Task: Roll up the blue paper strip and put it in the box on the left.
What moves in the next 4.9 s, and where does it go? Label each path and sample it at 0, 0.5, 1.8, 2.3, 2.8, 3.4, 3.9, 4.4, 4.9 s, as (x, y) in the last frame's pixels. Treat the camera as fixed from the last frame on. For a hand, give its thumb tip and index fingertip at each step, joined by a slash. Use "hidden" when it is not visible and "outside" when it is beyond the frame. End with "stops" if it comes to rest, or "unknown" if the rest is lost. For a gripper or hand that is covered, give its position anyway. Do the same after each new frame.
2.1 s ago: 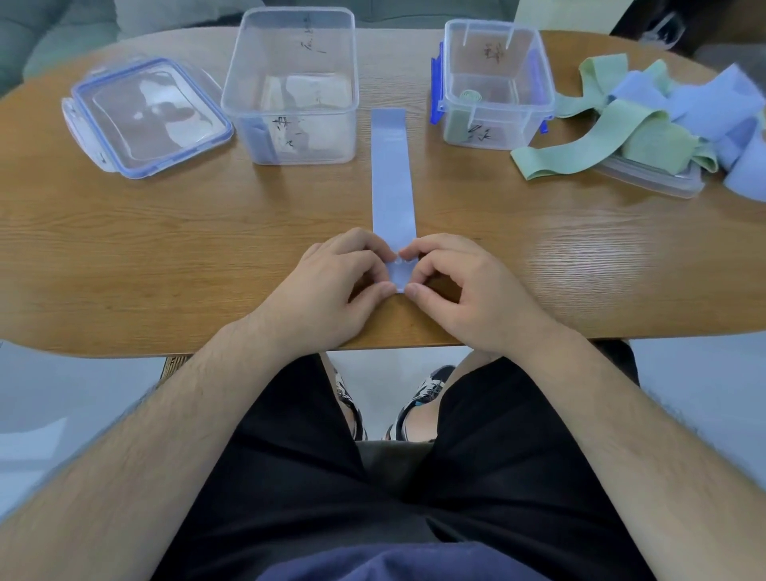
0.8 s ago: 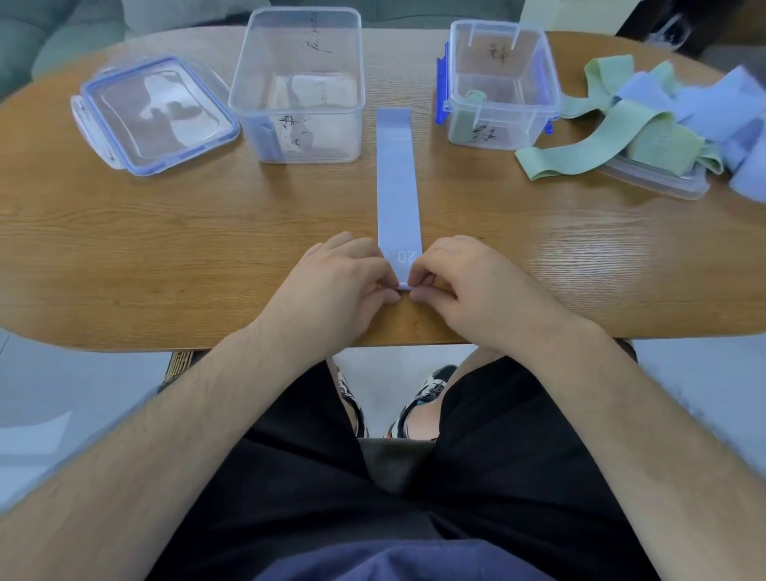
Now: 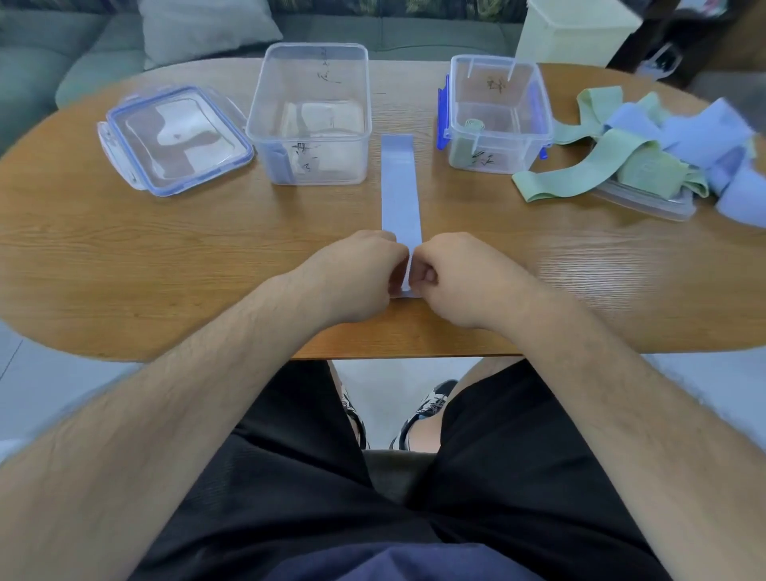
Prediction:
light blue strip: (401, 211) (401, 214) (401, 209) (400, 206) (400, 204) (399, 200) (400, 195) stops
left hand: (380, 276)/(393, 285) (372, 308)/(388, 298) (390, 289)/(389, 276) (389, 285)/(389, 268) (386, 274)/(386, 272) (387, 278)/(393, 264) (390, 267)/(398, 241) (389, 245)/(400, 241) (386, 240)/(396, 234)
right hand: (423, 277)/(418, 290) (424, 298)/(419, 299) (430, 280)/(423, 278) (431, 270)/(416, 273) (427, 264)/(417, 258) (415, 255)/(421, 264) (427, 260)/(416, 247) (422, 250)/(416, 245) (422, 245)/(416, 239)

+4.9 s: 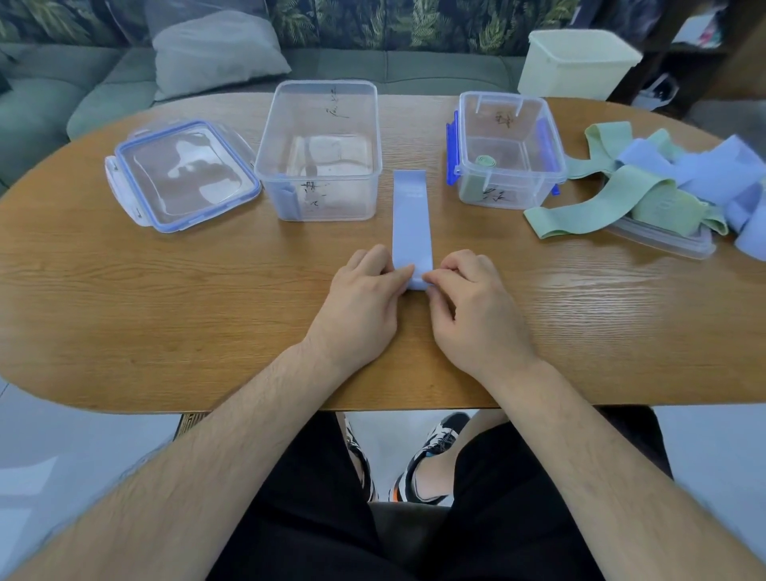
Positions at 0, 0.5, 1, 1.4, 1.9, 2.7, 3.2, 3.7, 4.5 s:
light blue strip: (412, 232) (412, 229) (413, 225) (413, 222) (414, 223) (418, 221) (420, 246) stops
left hand: (396, 281)/(406, 273) (401, 284)/(402, 272) (401, 271)/(403, 255) (406, 272)/(400, 259) (403, 273)/(402, 266) (409, 253)/(407, 250) (405, 283)/(411, 270) (409, 272)/(409, 269) (411, 275)/(413, 263)
right hand: (434, 286)/(428, 279) (432, 280)/(424, 267) (430, 271)/(422, 258) (427, 267)/(423, 256) (430, 275)/(425, 263) (428, 256)/(431, 246) (441, 287)/(440, 278) (440, 281)/(435, 271) (441, 276)/(436, 262)

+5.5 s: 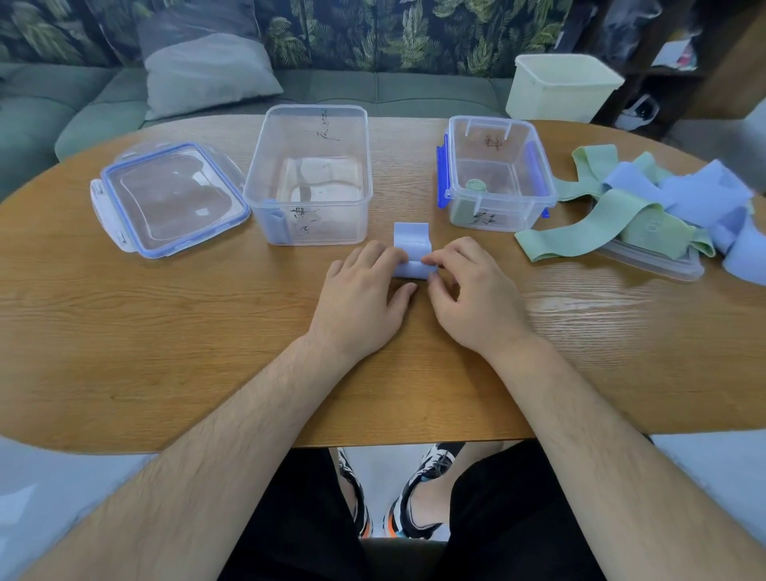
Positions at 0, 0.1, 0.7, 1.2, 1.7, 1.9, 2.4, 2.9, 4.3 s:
light blue strip: (413, 254) (414, 251) (415, 278) (414, 265) (413, 275) (416, 267) (413, 269) (414, 273) (397, 263)
left hand: (410, 286)/(405, 255) (408, 280)/(401, 257) (400, 289)/(394, 281) (405, 285)/(401, 252) (417, 282)/(408, 270) (421, 276)/(409, 256) (421, 279)/(414, 252) (425, 284)/(418, 258) (398, 272)/(391, 272)
right hand: (434, 273)/(424, 260) (434, 264)/(426, 254) (429, 291)/(427, 280) (424, 279)/(426, 254) (422, 257)/(433, 276) (435, 245)/(415, 256) (425, 265)/(418, 247) (415, 269)/(419, 250) (410, 256)/(401, 266)

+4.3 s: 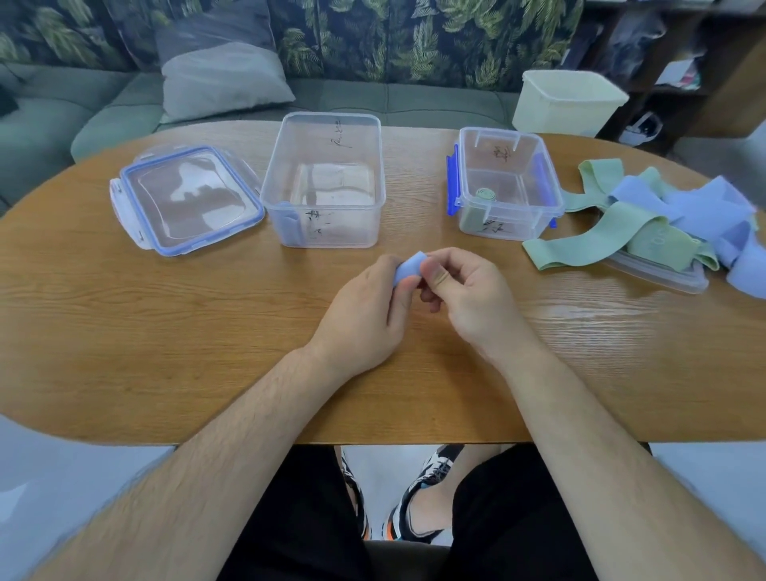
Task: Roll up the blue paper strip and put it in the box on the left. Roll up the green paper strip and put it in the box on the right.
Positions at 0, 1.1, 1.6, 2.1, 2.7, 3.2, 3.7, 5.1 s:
light blue strip: (409, 267) (317, 219) (310, 225) stops
light green strip: (604, 236) (604, 236) (604, 236) (604, 236) (604, 236) (604, 236) (611, 235) (698, 204)
left hand: (410, 275)/(403, 276) (309, 234)/(275, 202) unknown
right hand: (422, 261)/(413, 270) (318, 206)/(315, 198) (316, 207)/(311, 204) (319, 205)/(319, 211) (322, 175)/(325, 185) (511, 248)/(517, 264) (558, 262)/(552, 260) outside

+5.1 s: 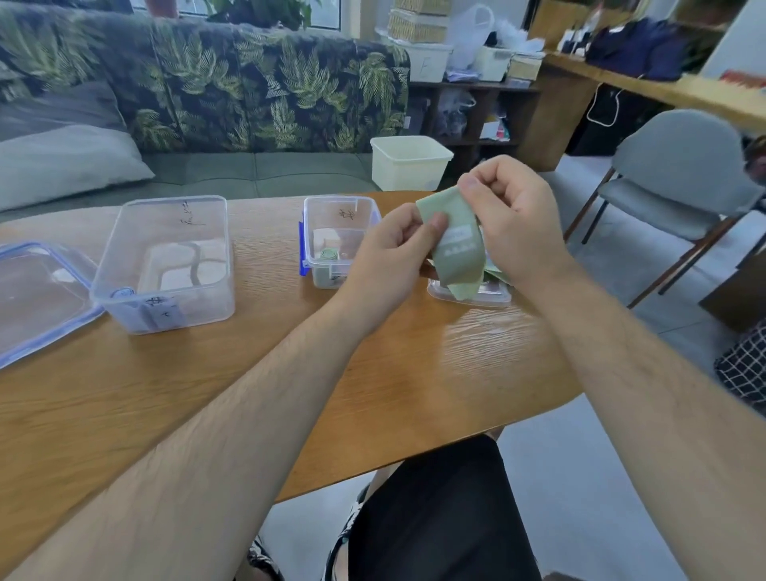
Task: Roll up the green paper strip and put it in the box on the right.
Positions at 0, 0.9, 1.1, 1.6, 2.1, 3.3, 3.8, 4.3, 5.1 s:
light green strip: (457, 248) (286, 350) (284, 343) (277, 308) (273, 306) (269, 330) (270, 325) stops
left hand: (438, 220)/(442, 230) (301, 269)/(319, 289) (296, 291)/(318, 308) (291, 340)/(318, 352) (292, 355)/(324, 366) (278, 402)/(266, 403) (276, 385)/(269, 382) (264, 396)/(265, 390) (263, 384)/(266, 387)
right hand: (464, 178)/(464, 198) (264, 234)/(269, 235) (256, 228)/(260, 229) (266, 241)/(275, 256) (271, 317)/(268, 318) (286, 396)/(295, 394) (285, 382)/(291, 380) (295, 393)/(295, 392) (291, 375)/(291, 380)

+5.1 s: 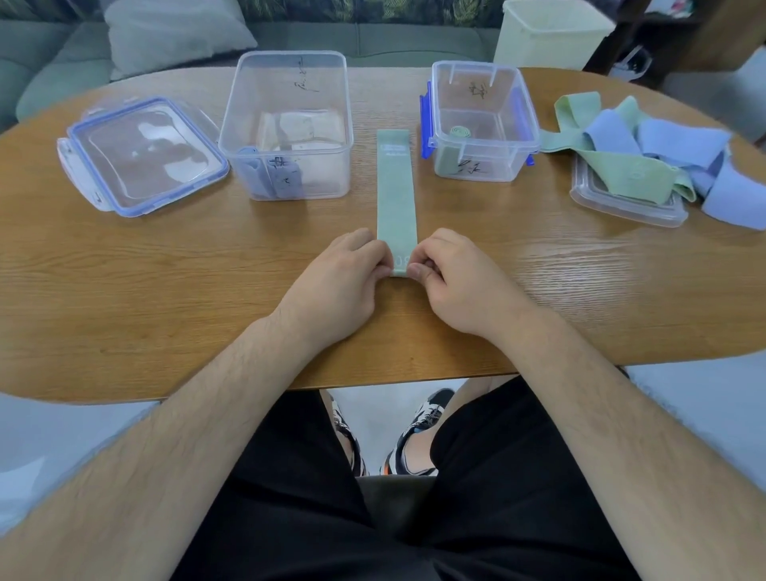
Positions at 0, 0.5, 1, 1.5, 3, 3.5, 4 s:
light green strip: (396, 202) (396, 201) (396, 196) (395, 193) (400, 220) (401, 214) (400, 206)
left hand: (382, 267)/(384, 271) (376, 267)/(384, 262) (384, 267)/(382, 258) (384, 263)/(386, 254) (387, 268)/(385, 271) (391, 273)/(383, 257) (396, 255)/(393, 231)
right hand: (410, 263)/(408, 269) (417, 260)/(413, 263) (417, 258)/(413, 260) (419, 255)/(412, 249) (421, 273)/(415, 264) (416, 261)/(414, 259) (413, 252)/(414, 242)

